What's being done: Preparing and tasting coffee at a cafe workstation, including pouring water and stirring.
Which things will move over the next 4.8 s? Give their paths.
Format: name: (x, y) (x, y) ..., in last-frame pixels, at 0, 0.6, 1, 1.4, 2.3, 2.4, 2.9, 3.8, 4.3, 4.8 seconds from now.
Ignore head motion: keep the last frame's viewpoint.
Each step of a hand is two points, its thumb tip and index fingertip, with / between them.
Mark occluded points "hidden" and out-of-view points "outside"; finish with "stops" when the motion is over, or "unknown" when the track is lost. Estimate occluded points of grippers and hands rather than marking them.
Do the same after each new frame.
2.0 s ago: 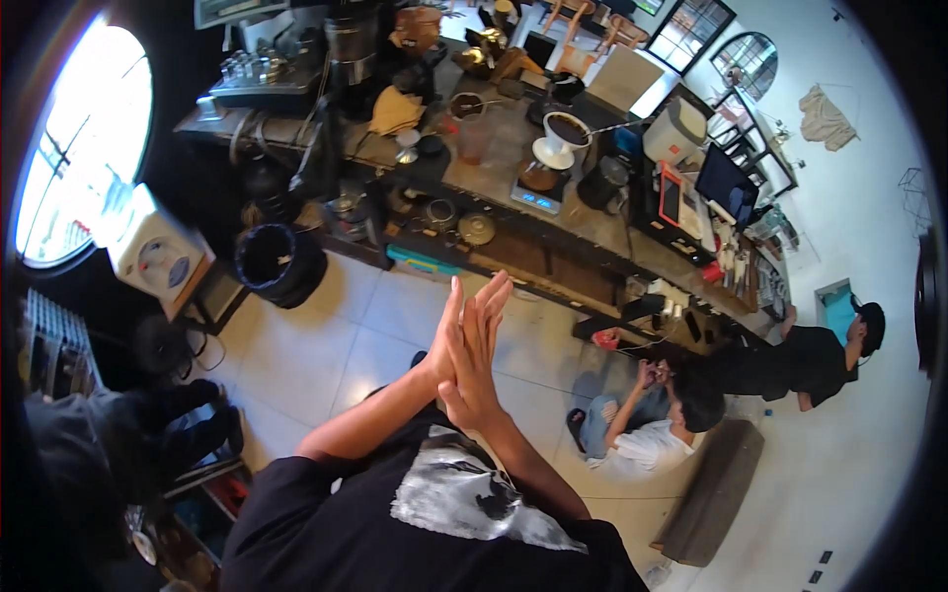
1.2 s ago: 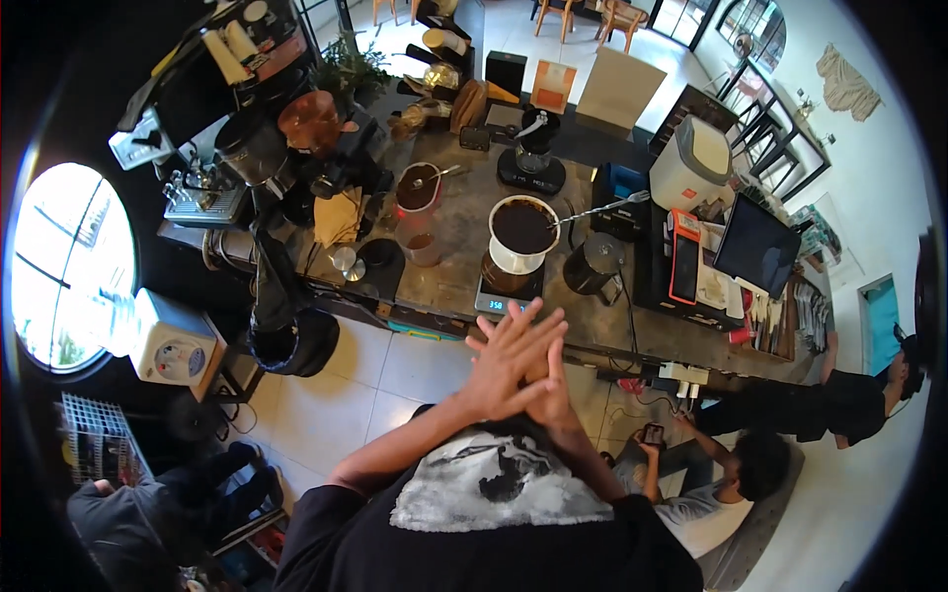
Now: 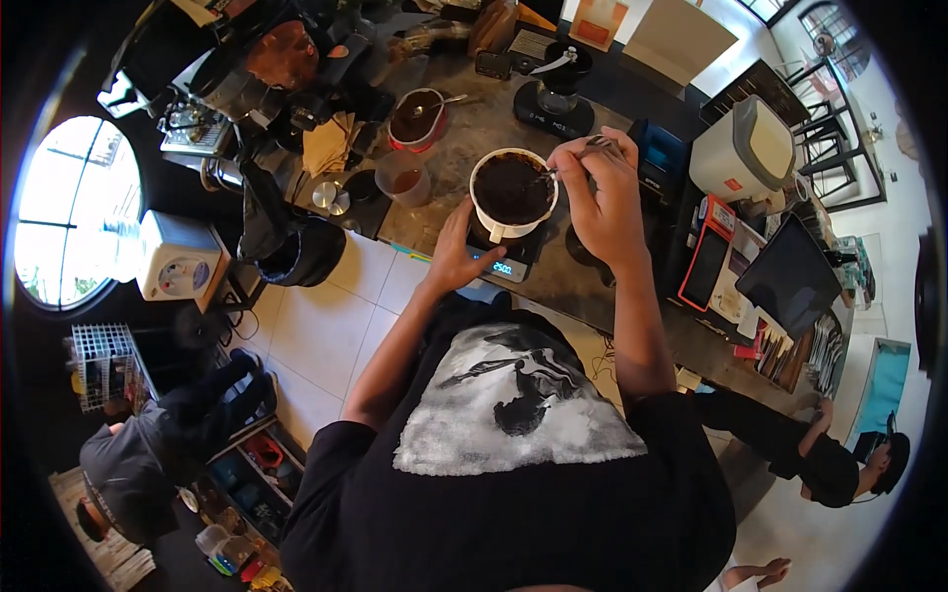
long twisted metal bar spoon: (570, 160) (586, 173) (591, 176) (605, 193) (548, 201) stops
left hand: (500, 250)/(471, 198) (507, 251)/(472, 200) (508, 251)/(473, 203) (509, 256)/(473, 205) (337, 315)/(341, 335) (303, 323)/(310, 343) (217, 348)/(227, 357) (88, 351)/(89, 352) (77, 353)/(75, 363) (80, 349)/(76, 359)
right hand: (567, 154)/(562, 165) (591, 163)/(580, 176) (590, 178)/(586, 172) (594, 198)/(598, 182) (343, 325)/(360, 337) (308, 336)/(324, 345) (234, 327)/(242, 328) (111, 320)/(113, 320) (73, 332)/(66, 323) (79, 342)/(68, 332)

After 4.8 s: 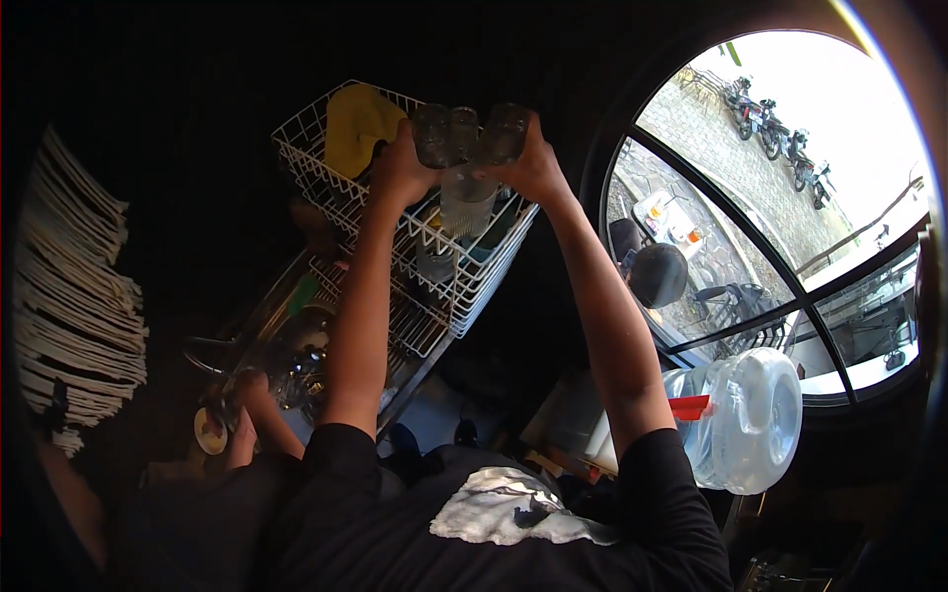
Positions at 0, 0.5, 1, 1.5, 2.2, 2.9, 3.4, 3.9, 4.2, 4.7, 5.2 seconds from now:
clear drinking glass: (507, 127) (504, 127) (535, 119) (578, 124) (640, 303) outside outside outside outside outside outside
clear drinking glass: (502, 136) (500, 137) (524, 130) (560, 127) (621, 290) outside outside outside outside outside outside
clear drinking glass: (498, 145) (495, 146) (512, 139) (541, 130) (599, 275) outside outside outside outside outside outside
clear drinking glass: (436, 145) (430, 142) (400, 128) (389, 129) (494, 205) (621, 591) outside outside outside stops
clear drinking glass: (432, 135) (426, 130) (382, 118) (361, 126) (452, 204) (632, 584) outside outside outside stops
clear drinking glass: (430, 124) (425, 119) (365, 111) (333, 123) (408, 200) (644, 575) outside outside outside outside outside
left hand: (460, 171)/(422, 129) (449, 168)/(416, 129) (420, 134)/(395, 112) (390, 120)/(368, 109) (460, 220)/(485, 204) (625, 587)/(642, 576) outside outside outside outside outside
right hand: (480, 171)/(510, 111) (482, 167)/(516, 115) (493, 155)/(539, 111) (517, 130)/(568, 116) (642, 301)/(612, 266) outside outside outside outside outside outside

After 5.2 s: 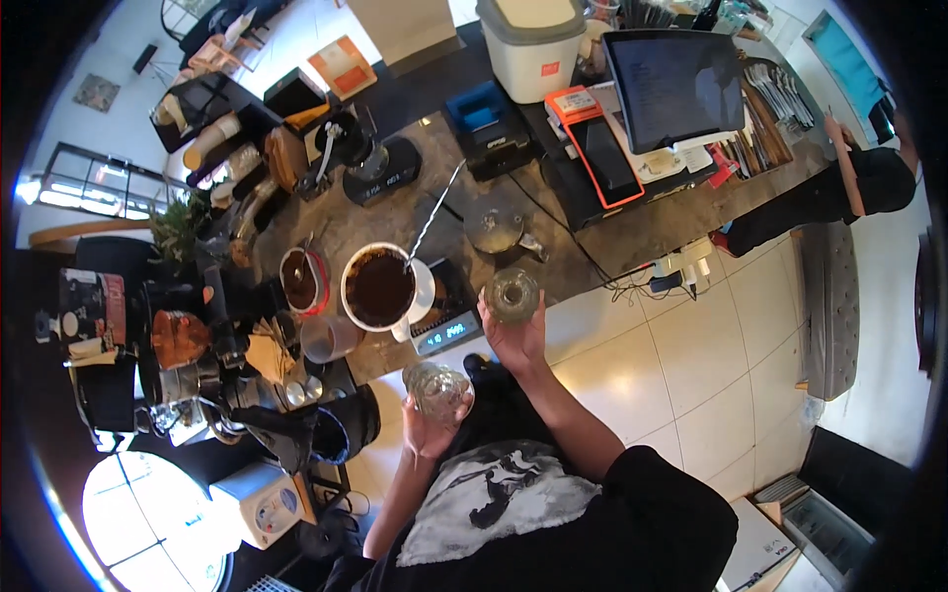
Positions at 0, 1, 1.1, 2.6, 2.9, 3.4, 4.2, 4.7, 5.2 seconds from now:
clear drinking glass: (512, 295) (498, 290) (498, 290) (504, 283) (532, 310) (550, 254) (413, 145) (415, 143) (382, 194)
clear drinking glass: (512, 295) (500, 289) (500, 289) (505, 281) (535, 308) (572, 244) (421, 131) (417, 137) (383, 190)
clear drinking glass: (512, 295) (502, 287) (502, 287) (507, 279) (537, 306) (592, 236) (426, 122) (419, 133) (383, 187)
clear drinking glass: (443, 394) (453, 391) (455, 389) (453, 392) (438, 403) (414, 394) (415, 386) stops
clear drinking glass: (436, 388) (447, 385) (450, 383) (448, 384) (427, 396) (403, 386) stops
clear drinking glass: (425, 382) (439, 379) (441, 377) (439, 376) (414, 387) (388, 377) stops
left hand: (407, 394)/(438, 375) (415, 391)/(455, 368) (418, 391)/(458, 368) (416, 388)/(460, 371) (396, 393)/(443, 378) (374, 381)/(426, 371) (372, 391)/(421, 363) (379, 388)/(423, 360) (381, 398)/(421, 364)
right hand: (541, 290)/(496, 281) (512, 333)/(546, 295) (508, 333)/(546, 289) (489, 308)/(521, 263) (510, 329)/(551, 283) (541, 263)/(596, 217) (410, 171)/(419, 113) (414, 177)/(410, 120) (396, 223)/(373, 177)

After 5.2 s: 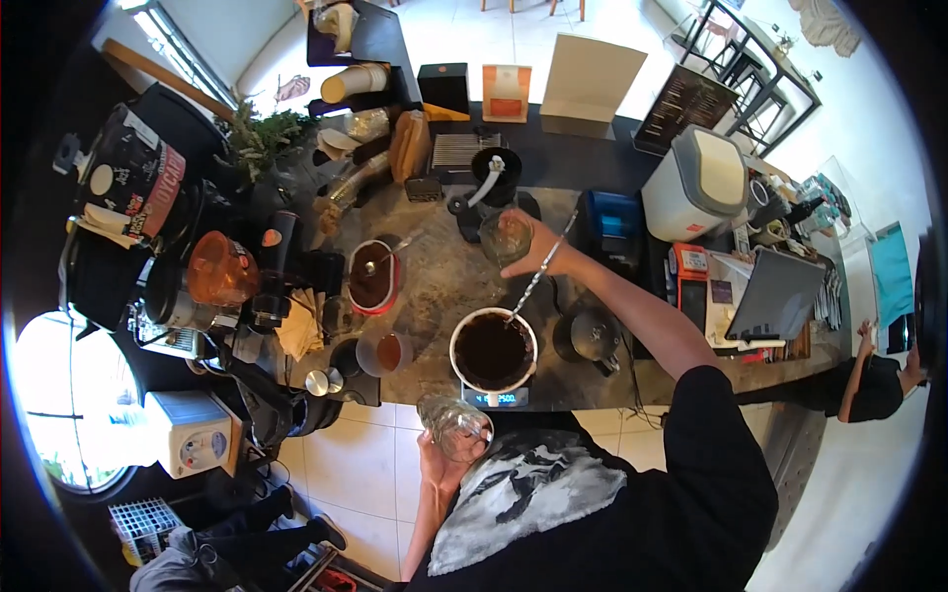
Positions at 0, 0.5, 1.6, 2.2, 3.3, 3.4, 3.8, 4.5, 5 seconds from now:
clear drinking glass: (504, 241) (478, 252) (501, 255) (489, 261) (439, 259) (439, 261) (441, 258) (425, 289) (425, 298)
clear drinking glass: (507, 238) (482, 250) (510, 250) (504, 252) (461, 253) (458, 254) (456, 252) (435, 281) (434, 286)
clear drinking glass: (508, 235) (483, 246) (510, 248) (503, 250) (460, 251) (457, 252) (456, 250) (435, 276) (434, 280)
clear drinking glass: (465, 432) (457, 434) (464, 428) (462, 428) (443, 427) (442, 428) (442, 425) (440, 431) (436, 432)
clear drinking glass: (452, 423) (445, 426) (449, 422) (447, 422) (427, 419) stops
clear drinking glass: (437, 414) (429, 417) (432, 417) (429, 416) (410, 412) stops
left hand: (425, 429)/(470, 411) (420, 433)/(460, 414) (423, 429)/(459, 406) (420, 427)/(460, 405) (406, 422)/(446, 411) (404, 423)/(445, 411) (404, 423)/(444, 408) (401, 425)/(440, 409) (396, 430)/(438, 413)
right hand: (505, 276)/(500, 219) (490, 284)/(470, 236) (517, 280)/(496, 227) (513, 279)/(486, 227) (469, 280)/(445, 235) (467, 280)/(443, 236) (464, 281)/(442, 235) (445, 308)/(419, 266) (450, 314)/(413, 273)

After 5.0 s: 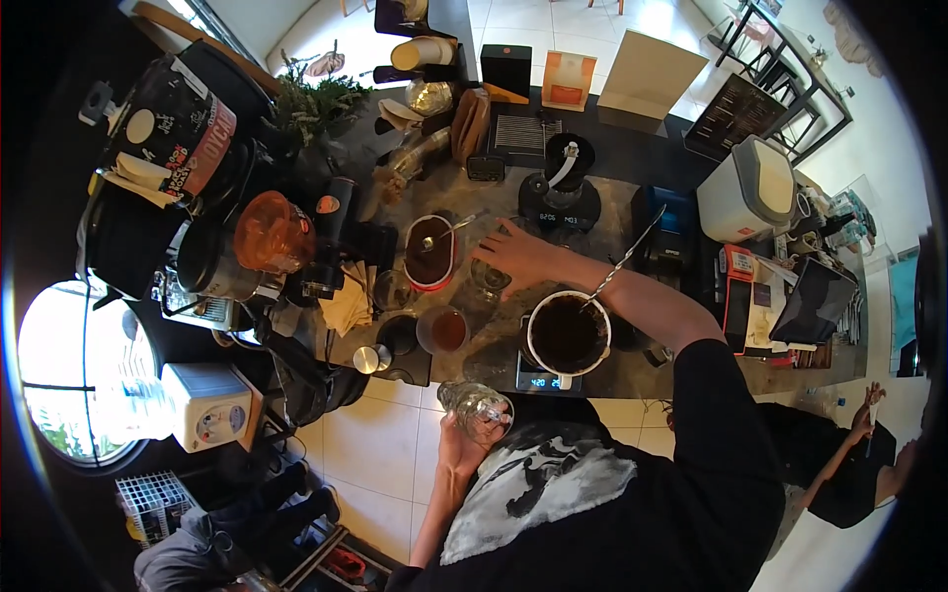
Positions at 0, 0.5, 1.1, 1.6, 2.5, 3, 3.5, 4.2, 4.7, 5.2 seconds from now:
clear drinking glass: (490, 266) (504, 234) (485, 231) stops
clear drinking glass: (492, 260) (506, 230) (487, 227) (480, 228) (483, 227) (483, 227) (537, 237) (525, 236) stops
clear drinking glass: (487, 414) (484, 420) (488, 419) (489, 415) (482, 417) (480, 418) (484, 414) (486, 418) (487, 434) (502, 414)
clear drinking glass: (474, 406) (472, 410) (475, 409) (477, 406) (470, 408) (468, 409) (471, 404) (475, 403) (476, 407) (485, 365)
clear drinking glass: (458, 397) (455, 402) (459, 400) (460, 396) (453, 400) (452, 401) (455, 395) (459, 394) (459, 391) (453, 349)
left hand: (449, 411)/(489, 395) (448, 413)/(482, 397) (450, 413)/(490, 399) (452, 409)/(491, 396) (446, 411)/(487, 397) (445, 410)/(485, 398) (447, 407)/(486, 393) (450, 407)/(494, 398) (451, 415)/(498, 399) (470, 372)/(507, 366)
right hand: (505, 295)/(470, 252) (521, 256)/(493, 210) (496, 254)/(480, 206) (490, 250)/(473, 209) (488, 268)/(506, 280) (503, 253)/(523, 251) (533, 261)/(532, 212) (559, 225)/(558, 208) (581, 410)/(591, 372) (501, 429)/(540, 370)

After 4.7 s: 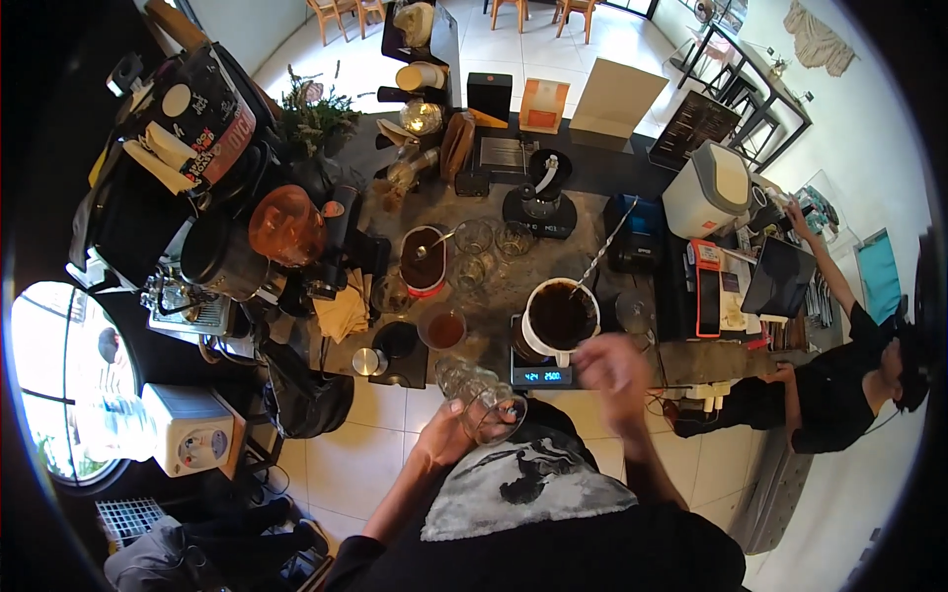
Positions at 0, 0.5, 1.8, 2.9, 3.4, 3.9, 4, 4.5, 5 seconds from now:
clear drinking glass: (495, 411) (516, 373) (519, 243) (502, 272) (512, 273) (512, 273) (512, 273) (512, 273) hidden
clear drinking glass: (478, 395) (488, 349) (517, 392) (527, 391) (528, 385) (557, 340) (567, 338) (657, 252) (523, 213)
clear drinking glass: (461, 380) (457, 334) (487, 379) (502, 380) (503, 374) (520, 332) (523, 328) (469, 369) (519, 383)
left hand: (457, 401)/(497, 389) (475, 353)/(507, 350) (517, 415)/(520, 381) (534, 416)/(535, 383) (539, 417)/(543, 377) (546, 361)/(557, 328) (543, 348)/(560, 322) (491, 389)/(489, 359) (539, 409)/(520, 371)
right hand: (581, 376)/(586, 342) (507, 406)/(541, 343) (522, 266)/(499, 228) (507, 297)/(476, 260) (555, 215)/(542, 209) (593, 389)/(596, 312) (577, 401)/(588, 317) (657, 255)/(673, 224) (542, 244)/(536, 204)

